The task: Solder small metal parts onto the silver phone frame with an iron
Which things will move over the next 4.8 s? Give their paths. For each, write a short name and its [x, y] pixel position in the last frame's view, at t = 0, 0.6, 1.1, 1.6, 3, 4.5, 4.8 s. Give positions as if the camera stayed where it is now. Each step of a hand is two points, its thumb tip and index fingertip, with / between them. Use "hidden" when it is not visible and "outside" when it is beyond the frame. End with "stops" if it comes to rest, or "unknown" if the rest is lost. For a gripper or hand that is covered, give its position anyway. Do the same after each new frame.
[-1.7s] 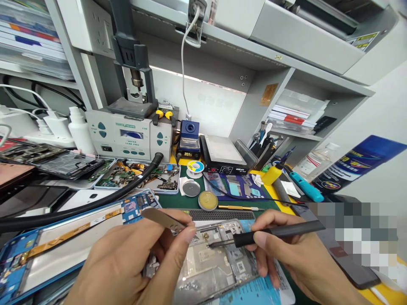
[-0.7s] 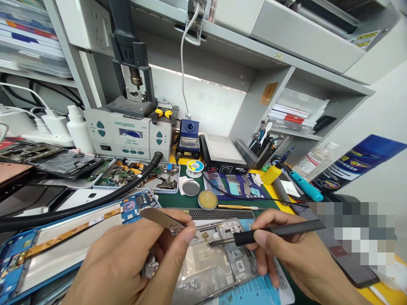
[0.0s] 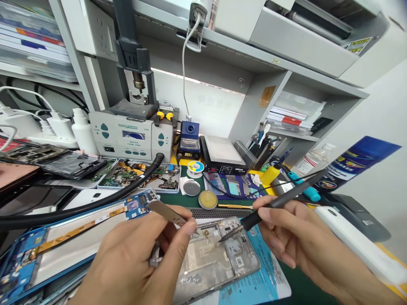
black soldering iron: [273, 205] [267, 202] [265, 204] [266, 206] [267, 207] stops
left hand: [183, 220]/[189, 218] [184, 220]/[189, 221] [183, 225]/[180, 238] [180, 221]/[174, 250] [184, 224]/[188, 228] [185, 223]/[190, 224] [187, 225]/[193, 229]
right hand: [253, 204]/[253, 213] [242, 197]/[247, 214] [237, 201]/[244, 218] [237, 202]/[244, 218] [240, 202]/[247, 218] [241, 203]/[247, 221] [242, 204]/[247, 221]

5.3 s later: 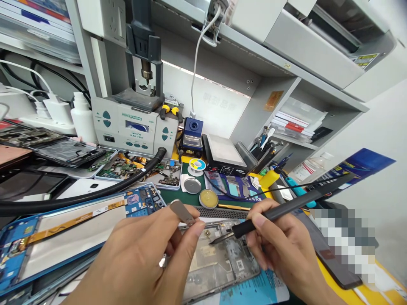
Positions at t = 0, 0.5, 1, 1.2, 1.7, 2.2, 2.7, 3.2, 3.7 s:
black soldering iron: [275, 213] [274, 213] [274, 216] [275, 214] [276, 214] [278, 214] [279, 216] [280, 216] [283, 221]
left hand: [189, 221]/[199, 225] [191, 221]/[200, 225] [208, 242]/[203, 224] [208, 240]/[203, 224] [191, 221]/[200, 223] [190, 221]/[198, 225] [193, 221]/[200, 221] [193, 225]/[197, 225] [193, 225]/[199, 229]
right hand: [248, 205]/[249, 221] [248, 206]/[250, 222] [248, 207]/[249, 223] [249, 206]/[250, 223] [249, 205]/[252, 223] [251, 206]/[252, 222] [250, 208]/[252, 224] [252, 208]/[252, 224] [254, 213]/[253, 227]

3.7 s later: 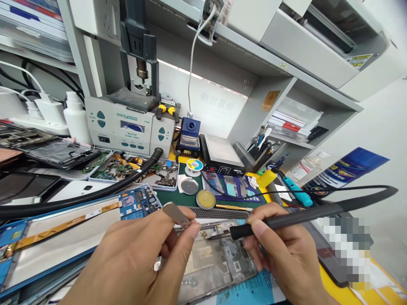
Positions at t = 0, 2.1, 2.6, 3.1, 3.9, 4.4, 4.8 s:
black soldering iron: [280, 221] [287, 257] [287, 255] [283, 220] [277, 215] stops
right hand: [250, 213]/[250, 228] [259, 244]/[256, 249] [258, 244]/[253, 247] [251, 209]/[255, 228] [246, 203]/[255, 229] [245, 206]/[253, 231] [249, 205]/[254, 229]

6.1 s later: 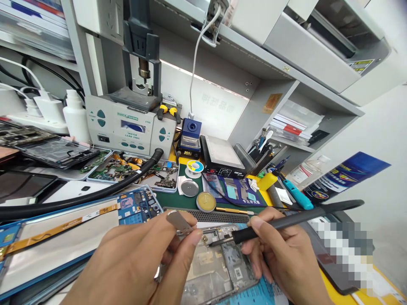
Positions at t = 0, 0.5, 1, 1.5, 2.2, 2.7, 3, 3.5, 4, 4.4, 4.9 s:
black soldering iron: [280, 223] [282, 221] [281, 222] [282, 221] [279, 218] [277, 217] [278, 218] [276, 218] [277, 216] [278, 221] [280, 233]
right hand: [246, 211]/[252, 234] [251, 210]/[257, 234] [250, 212]/[254, 235] [250, 210]/[256, 234] [246, 209]/[253, 233] [245, 209]/[255, 232] [246, 208]/[255, 232] [245, 208]/[252, 234] [245, 207]/[252, 231] [245, 210]/[248, 230] [251, 221]/[248, 231]

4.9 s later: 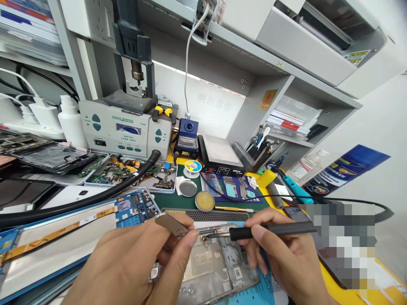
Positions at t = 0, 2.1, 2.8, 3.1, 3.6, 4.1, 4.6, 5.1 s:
black soldering iron: [277, 230] [279, 230] [283, 239] [282, 246] [285, 247] [280, 247] [275, 237] [275, 235]
metal tweezers: [179, 229] hidden [178, 237] [173, 232] [170, 231] [169, 230] [169, 233] [176, 237]
right hand: [248, 219]/[246, 229] [250, 215]/[247, 237] [243, 229]/[244, 239] [248, 236]/[245, 243] [252, 238]/[248, 245] [245, 236]/[239, 245] [243, 226]/[240, 242] [247, 221]/[244, 239]

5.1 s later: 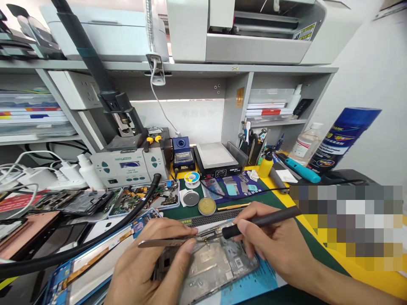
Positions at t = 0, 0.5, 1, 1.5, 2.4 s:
black soldering iron: [261, 221] [261, 222] [261, 222] [262, 220] [262, 208]
metal tweezers: [174, 241] [176, 237] [176, 237] [172, 235] [169, 230]
left hand: [186, 238]/[195, 233] [187, 238]/[195, 232] [187, 239]/[195, 233] [183, 237]/[189, 230] [178, 231]/[184, 227]
right hand: [232, 215]/[238, 231] [234, 215]/[239, 233] [234, 217]/[238, 235] [234, 215]/[239, 231] [226, 208]/[244, 229]

